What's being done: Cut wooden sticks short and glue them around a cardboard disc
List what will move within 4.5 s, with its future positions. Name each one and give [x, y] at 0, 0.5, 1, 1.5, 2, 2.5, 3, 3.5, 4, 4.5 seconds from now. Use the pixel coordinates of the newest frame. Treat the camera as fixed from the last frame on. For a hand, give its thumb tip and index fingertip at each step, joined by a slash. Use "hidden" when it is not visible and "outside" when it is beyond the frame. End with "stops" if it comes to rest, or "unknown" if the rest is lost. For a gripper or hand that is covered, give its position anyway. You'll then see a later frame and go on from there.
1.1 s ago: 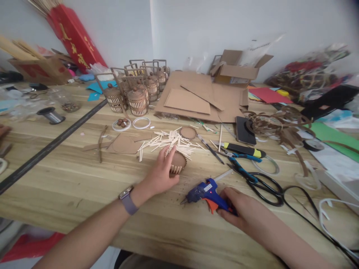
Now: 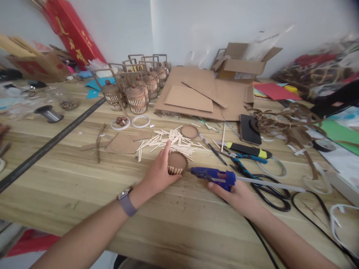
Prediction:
blue hot glue gun: [218, 179] [213, 183] [212, 183] [212, 184] [226, 173] [210, 197] stops
short wooden stick: hidden hidden hidden hidden hidden hidden hidden [199, 147] [185, 172] [184, 171]
right hand: [207, 183]/[204, 181] [204, 187]/[202, 186] [204, 186]/[202, 185] [204, 186]/[202, 184] [211, 178]/[211, 181] [205, 193]/[224, 209] [192, 150]/[190, 153] [200, 155]/[195, 150] [187, 172]/[186, 171] [184, 172]/[186, 172]

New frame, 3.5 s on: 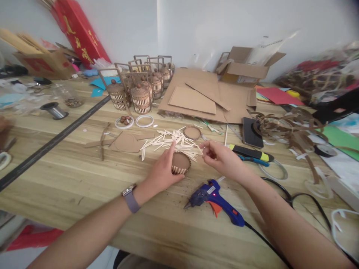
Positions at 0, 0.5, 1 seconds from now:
short wooden stick: [202, 148] [188, 172] [187, 171]
right hand: [203, 156]/[198, 151] [190, 172]/[189, 171] [187, 172]/[189, 172]

